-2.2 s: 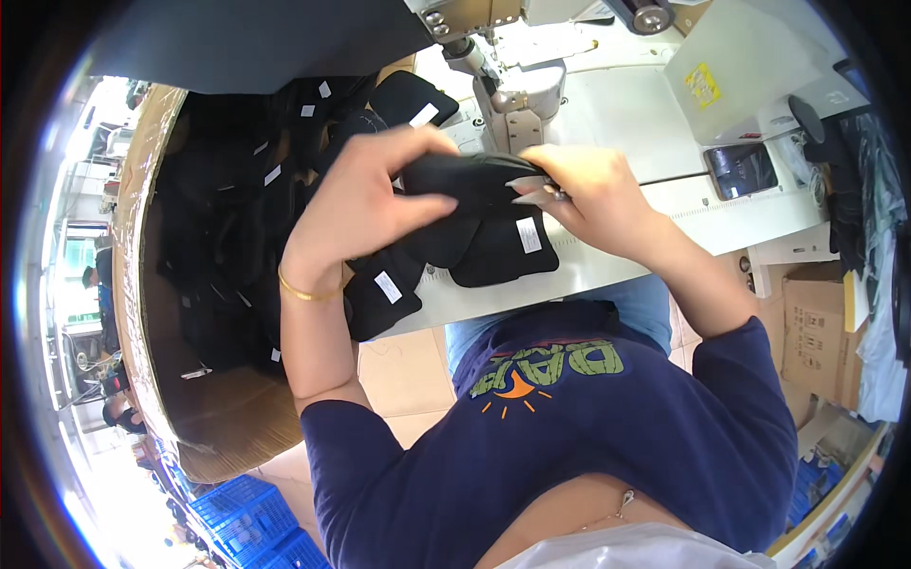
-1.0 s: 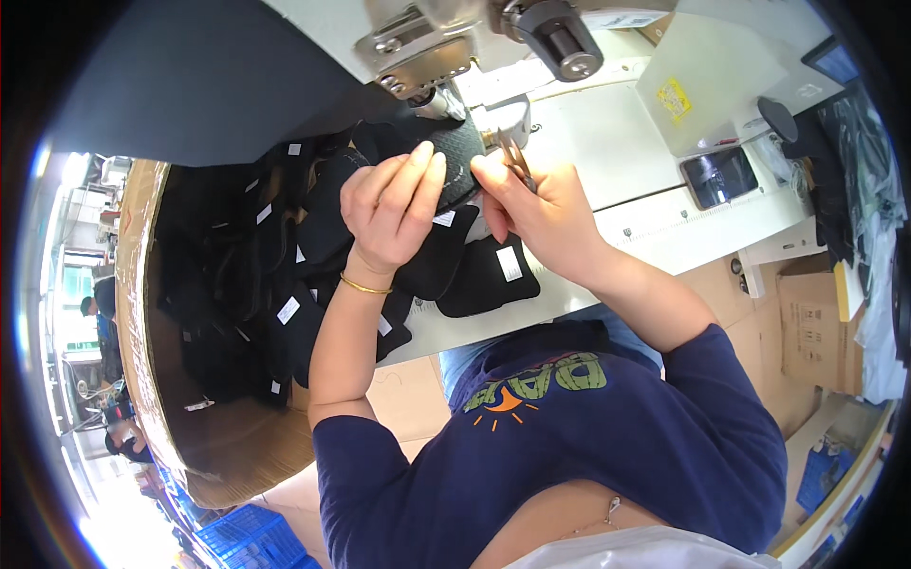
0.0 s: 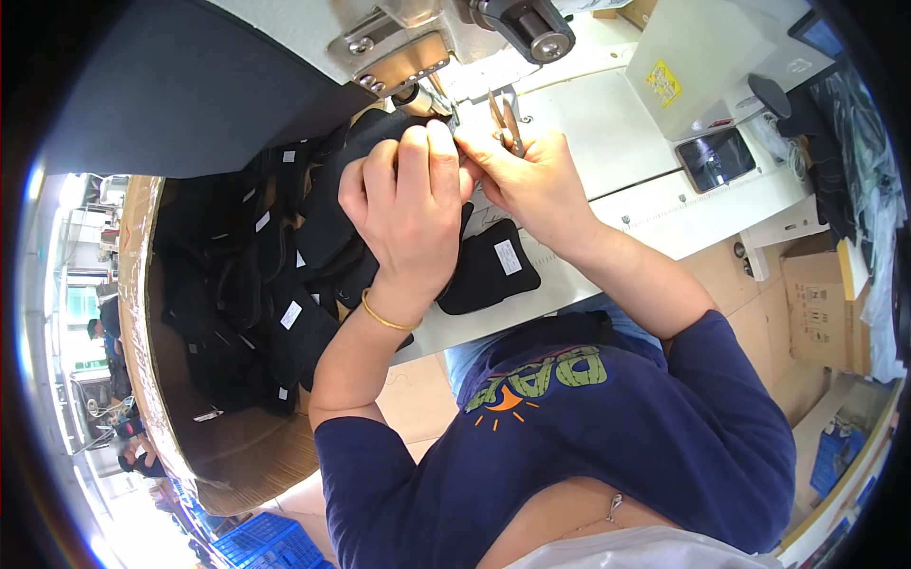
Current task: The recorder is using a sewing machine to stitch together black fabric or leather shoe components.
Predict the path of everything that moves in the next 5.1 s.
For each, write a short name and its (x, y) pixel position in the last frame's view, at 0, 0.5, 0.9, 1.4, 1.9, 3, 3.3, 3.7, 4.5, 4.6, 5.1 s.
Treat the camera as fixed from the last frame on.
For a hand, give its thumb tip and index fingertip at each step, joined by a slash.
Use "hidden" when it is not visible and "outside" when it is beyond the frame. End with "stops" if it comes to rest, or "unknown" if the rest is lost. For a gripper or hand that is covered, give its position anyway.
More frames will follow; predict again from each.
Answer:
metal thread snips: (508, 125) (520, 121) (517, 123) (520, 122) (496, 191) (492, 198) (569, 178) (595, 131) (514, 149) (508, 157) (513, 195)
black padded shoe tongue: (384, 142) (426, 151) (404, 139) (411, 137) (440, 235) (472, 248) (565, 220) hidden hidden hidden hidden
black padded shoe tongue: (420, 275) (420, 275) (420, 275) (420, 275) (420, 275) (420, 275) (436, 249) (419, 196) (429, 171) (427, 171) (429, 160)
left hand: (453, 159)/(436, 132) (468, 191)/(459, 180) (464, 175)/(463, 139) (432, 166)/(436, 138) (409, 208)/(417, 177) (441, 220)/(461, 209) (460, 222)/(429, 197) (419, 221)/(404, 196) (397, 106)/(407, 97) (401, 105)/(410, 99) (428, 184)/(436, 158)
right hand: (467, 142)/(471, 181) (470, 133)/(476, 175) (475, 131)/(477, 174) (478, 138)/(483, 187) (494, 198)/(499, 184) (497, 200)/(497, 213) (566, 201)/(562, 190) (548, 132)/(567, 147) (476, 164)/(480, 203) (470, 165)/(479, 203) (472, 193)/(486, 217)

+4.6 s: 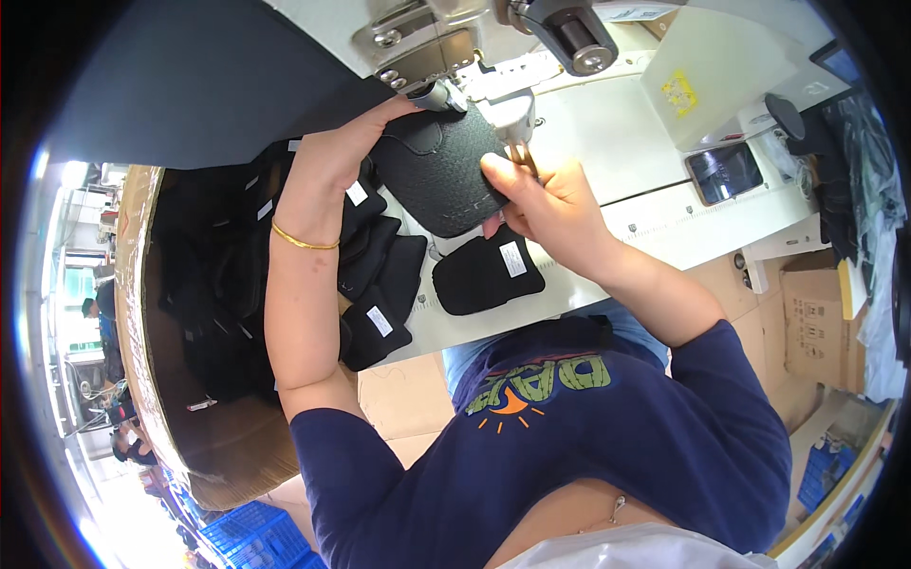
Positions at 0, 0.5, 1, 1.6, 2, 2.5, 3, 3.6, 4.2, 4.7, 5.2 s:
metal thread snips: (522, 159) (526, 199) (507, 153) (519, 132) (518, 133) (531, 122) (546, 130) (491, 214) (547, 213) (531, 173) (601, 95)
black padded shoe tongue: (438, 168) (441, 157) (437, 141) (396, 142) (424, 146) (417, 128) (430, 134) (464, 260) (476, 231) (491, 248) hidden
black padded shoe tongue: (487, 273) (487, 273) (487, 273) (487, 273) (487, 273) (487, 273) (487, 273) (487, 273) (487, 273) (487, 273) (498, 258)
left hand: (414, 99)/(423, 93) (438, 181)/(449, 156) (418, 149)/(436, 117) (471, 157)/(458, 133) (435, 196)/(438, 171) (467, 159)/(472, 136) (458, 177)/(471, 156) (443, 224)/(454, 201) (440, 203)/(454, 194) (468, 213)/(481, 211) (497, 283)/(506, 220)
right hand: (483, 165)/(489, 204) (485, 194)/(497, 219) (473, 152)/(476, 184) (477, 136)/(476, 175) (478, 140)/(477, 183) (487, 134)/(492, 180) (502, 136)/(490, 163) (489, 218)/(505, 197) (537, 196)/(525, 215) (529, 183)/(520, 199) (571, 102)/(589, 127)

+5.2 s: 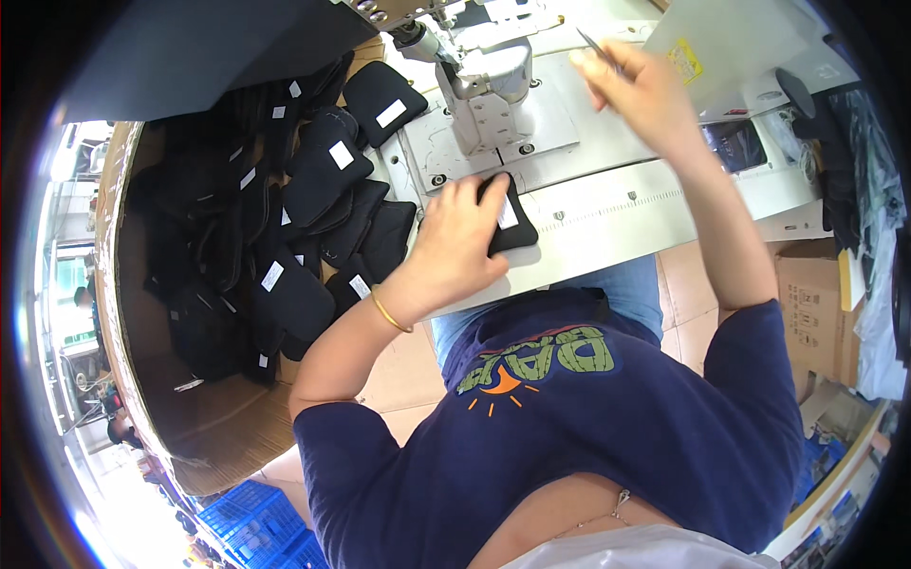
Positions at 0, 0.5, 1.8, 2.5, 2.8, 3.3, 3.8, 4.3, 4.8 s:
metal thread snips: (605, 55) (546, 205) (518, 136) (513, 88) (519, 80) (534, 74) (525, 78) (531, 100) (487, 173)
black padded shoe tongue: (491, 220) (455, 172) (432, 93) (400, 76) (402, 67) (432, 95) (411, 62) (418, 87) (457, 222)
left hand: (490, 250)/(500, 183) (429, 199)/(431, 155) (425, 124)/(438, 102) (420, 118)/(430, 87) (428, 112)/(444, 74) (465, 151)/(473, 125) (433, 109)/(456, 80) (422, 106)/(428, 67) (444, 181)/(450, 176)
right hand: (572, 60)/(591, 88) (511, 203)/(518, 196) (473, 127)/(476, 159) (469, 89)/(460, 124) (474, 87)/(461, 121) (484, 86)/(492, 136) (483, 86)/(482, 135) (506, 93)/(473, 124) (492, 176)/(499, 160)

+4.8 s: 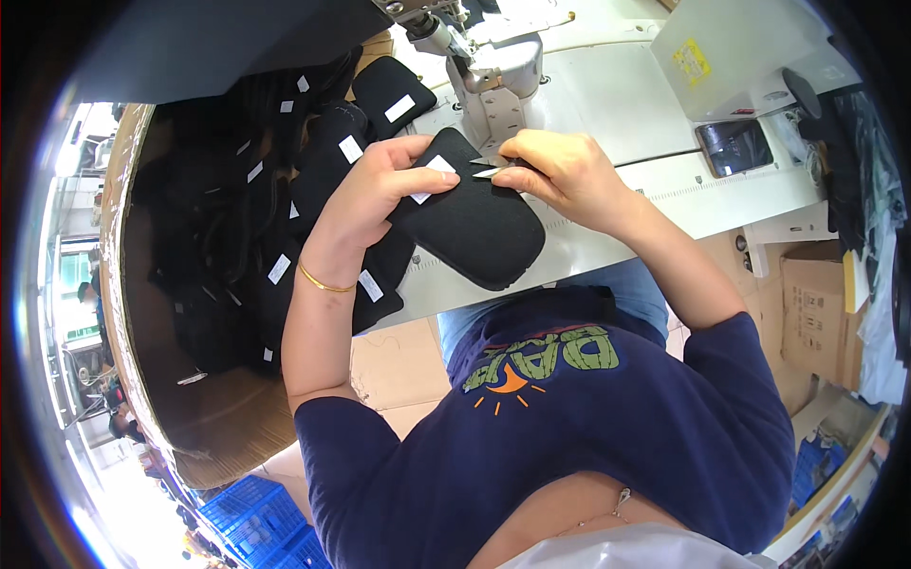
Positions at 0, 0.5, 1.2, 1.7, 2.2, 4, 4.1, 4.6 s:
metal thread snips: (495, 168) (551, 180) (635, 101) (530, 170) (534, 94) (528, 73) (524, 75) (538, 71)
black padded shoe tongue: (467, 213) (469, 182) (614, 140) hidden hidden hidden hidden hidden
black padded shoe tongue: (326, 159) (326, 159) (345, 159) (434, 144) (446, 117) (392, 75) (401, 68) (440, 92)
left hand: (453, 175)/(459, 170) (437, 161)/(449, 146) (362, 176)/(335, 132) (391, 143)/(406, 108) (410, 50)/(422, 43) (451, 104)/(458, 76) (455, 104)/(464, 70) (472, 142)/(479, 119)
right hand: (500, 171)/(508, 155) (533, 172)/(521, 174) (613, 128)/(613, 126) (498, 175)/(504, 172) (497, 95)/(501, 128) (484, 81)/(479, 112) (480, 82)/(475, 112) (494, 81)/(499, 127)

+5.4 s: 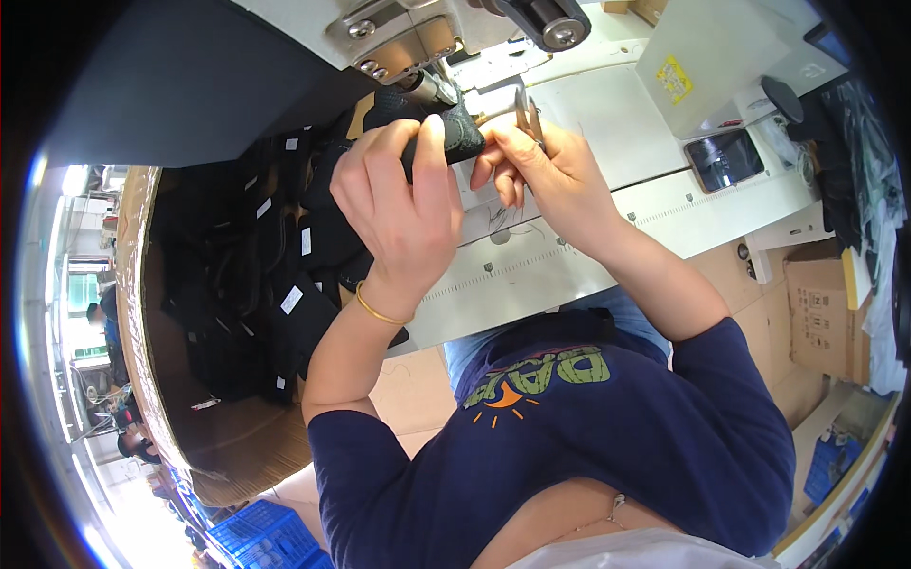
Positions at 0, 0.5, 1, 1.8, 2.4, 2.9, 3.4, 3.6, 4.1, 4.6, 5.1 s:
metal thread snips: (530, 125) (506, 196) (500, 274) (489, 200) (593, 60) (528, 196) (519, 165) (518, 158) (518, 193) (501, 137) (507, 122)
black padded shoe tongue: (427, 128) (447, 240) (453, 222) (474, 246) (585, 84) stops
black padded shoe tongue: (380, 145) (380, 145) (380, 145) (380, 145) (384, 120) (434, 189) (436, 168) (436, 161) (435, 149) (432, 139) (397, 129)
left hand: (434, 147)/(437, 121) (414, 209)/(420, 191) (435, 210)/(459, 187) (449, 222)/(468, 208) (396, 145)/(396, 115) (406, 126)/(415, 118) (398, 95)/(406, 85) (404, 87)/(416, 83) (435, 181)/(433, 157) (414, 151)/(431, 117) (437, 150)/(440, 132)
right hand: (499, 130)/(478, 150) (498, 204)/(507, 187) (493, 276)/(495, 246) (495, 201)/(495, 213) (570, 73)/(579, 95) (500, 215)/(503, 202) (479, 175)/(511, 205) (482, 160)/(507, 195) (475, 191)/(496, 207) (468, 139)/(474, 173) (467, 123)/(483, 171)

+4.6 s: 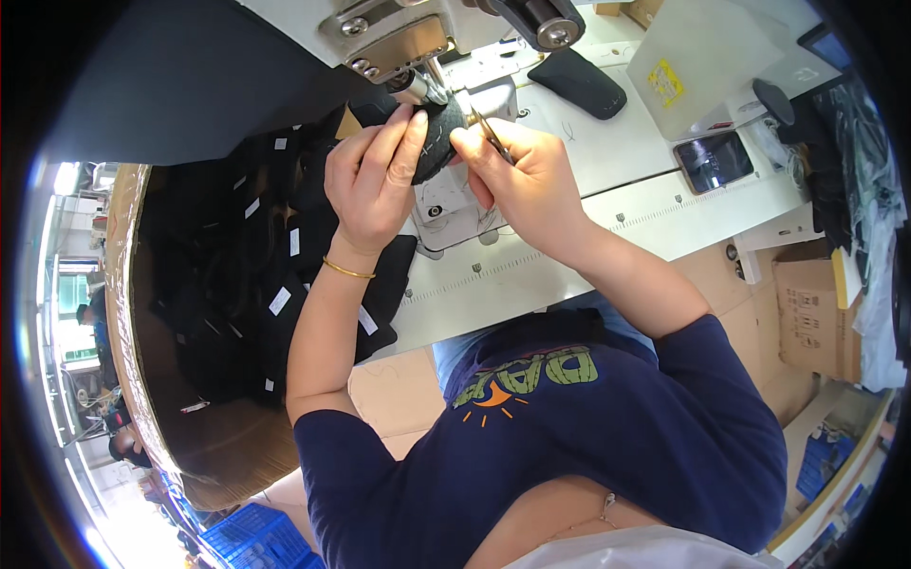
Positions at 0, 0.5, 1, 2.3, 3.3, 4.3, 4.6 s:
metal thread snips: (492, 138) (499, 123) (494, 122) (514, 139) (533, 223) (599, 63) (595, 117)
black padded shoe tongue: (424, 139) (389, 129) (412, 131) (414, 135) (450, 218) (555, 61) hidden
black padded shoe tongue: (321, 176) (321, 176) (321, 176) (321, 176) (321, 176) (327, 164) (323, 153)
left hand: (405, 151)/(423, 117) (429, 151)/(432, 132) (410, 179)/(417, 143) (430, 137)/(433, 111) (416, 197)/(431, 176) (339, 185)/(300, 161) (312, 169)/(308, 152)
right hand: (460, 140)/(465, 174) (459, 123)/(474, 172) (459, 125)/(463, 168) (491, 135)/(460, 166) (504, 200)/(499, 208) (584, 58)/(574, 61) (558, 120)/(547, 96)

